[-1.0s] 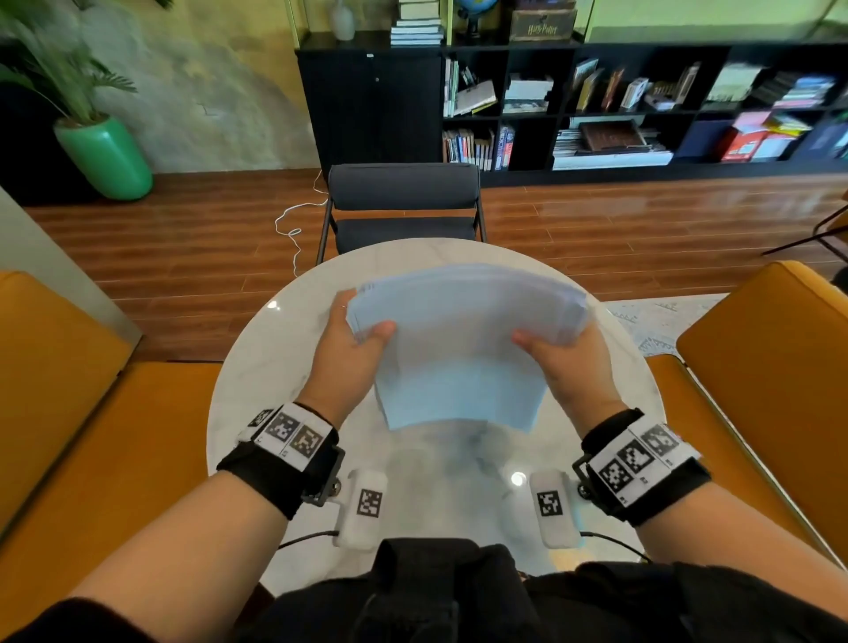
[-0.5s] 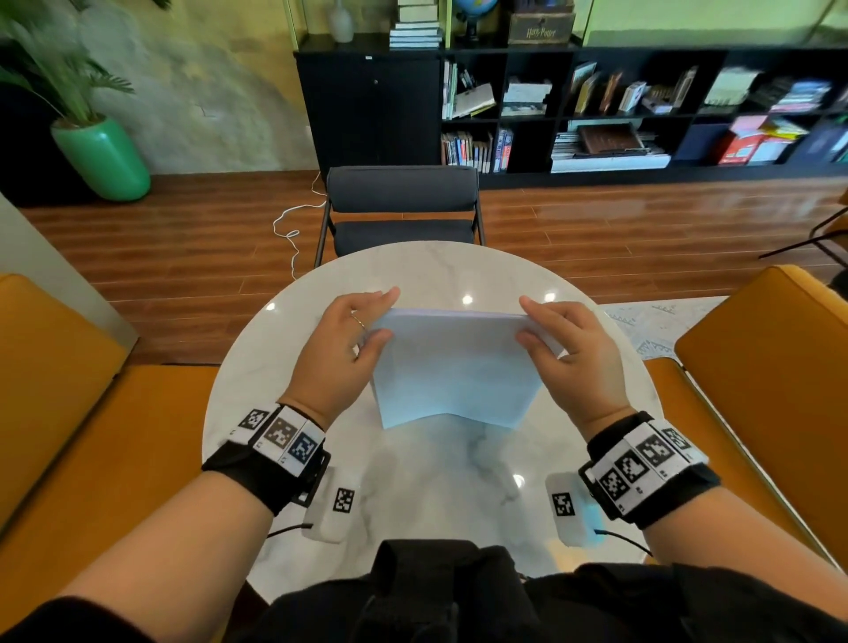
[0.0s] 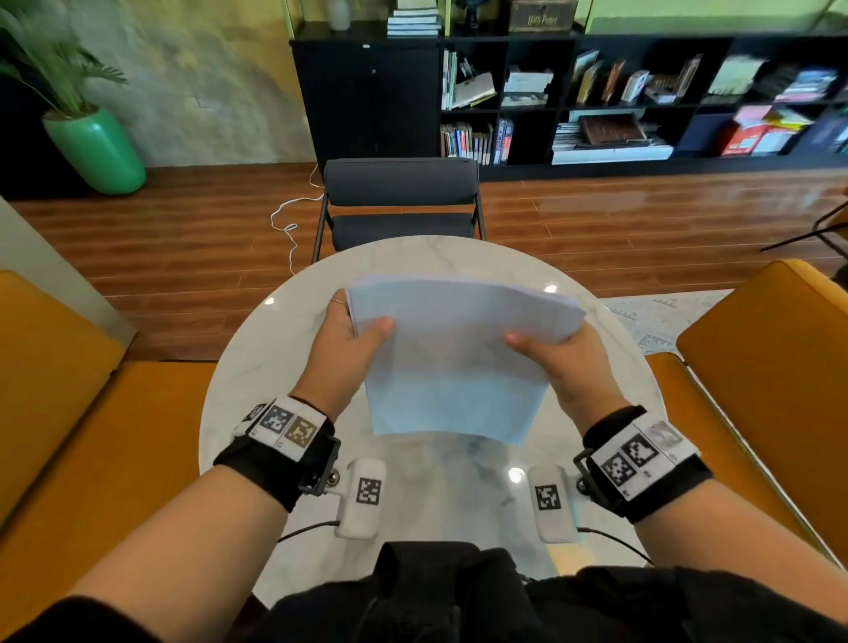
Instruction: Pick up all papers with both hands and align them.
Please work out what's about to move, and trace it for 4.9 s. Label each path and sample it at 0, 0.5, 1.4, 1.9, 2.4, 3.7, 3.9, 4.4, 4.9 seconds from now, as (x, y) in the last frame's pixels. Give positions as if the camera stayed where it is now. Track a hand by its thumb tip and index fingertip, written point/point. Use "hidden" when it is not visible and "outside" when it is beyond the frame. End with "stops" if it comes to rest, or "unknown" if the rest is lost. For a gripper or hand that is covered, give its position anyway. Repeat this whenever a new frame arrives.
stack of white paper: (458, 355) (454, 387) (457, 389) (449, 368) (451, 362) (432, 391) (434, 393) (410, 406) (410, 370)
left hand: (385, 316)/(373, 287) (409, 370)/(406, 342) (412, 380)/(409, 367) (416, 332)/(419, 338) (345, 355)/(351, 331) (361, 415)/(358, 402) (354, 411)/(354, 405) (345, 355)/(362, 360) (343, 371)/(368, 347)
right hand: (506, 340)/(523, 311) (500, 379)/(500, 342) (500, 380)/(502, 350) (460, 346)/(461, 339) (539, 353)/(523, 320) (484, 414)/(493, 401) (484, 414)/(491, 405) (449, 373)/(449, 372) (465, 379)/(460, 353)

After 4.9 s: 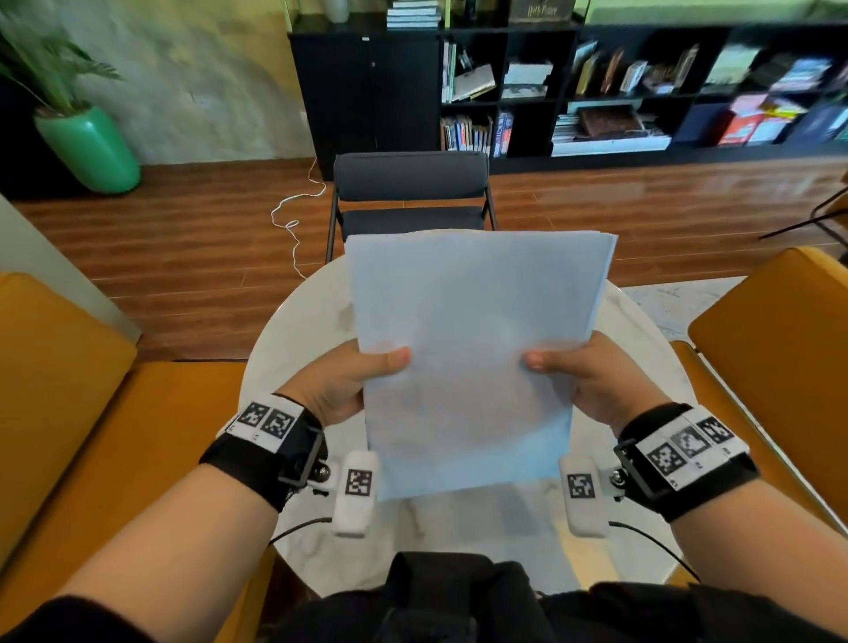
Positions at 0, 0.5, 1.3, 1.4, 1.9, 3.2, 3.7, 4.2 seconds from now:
stack of white paper: (473, 361) (477, 347) (469, 397) (467, 397) (467, 396) (476, 393) (468, 389) (447, 386)
left hand: (416, 362)/(426, 339) (414, 364)/(416, 360) (416, 403)/(416, 395) (412, 393)/(412, 389) (419, 359)/(412, 368) (404, 419)/(400, 406) (387, 405)/(386, 404) (374, 339)/(376, 353)
right hand: (529, 367)/(517, 343) (512, 371)/(519, 351) (505, 414)/(509, 388) (508, 404)/(514, 375) (507, 362)/(506, 361) (515, 423)/(522, 414) (518, 423)/(522, 412) (504, 353)/(501, 350)

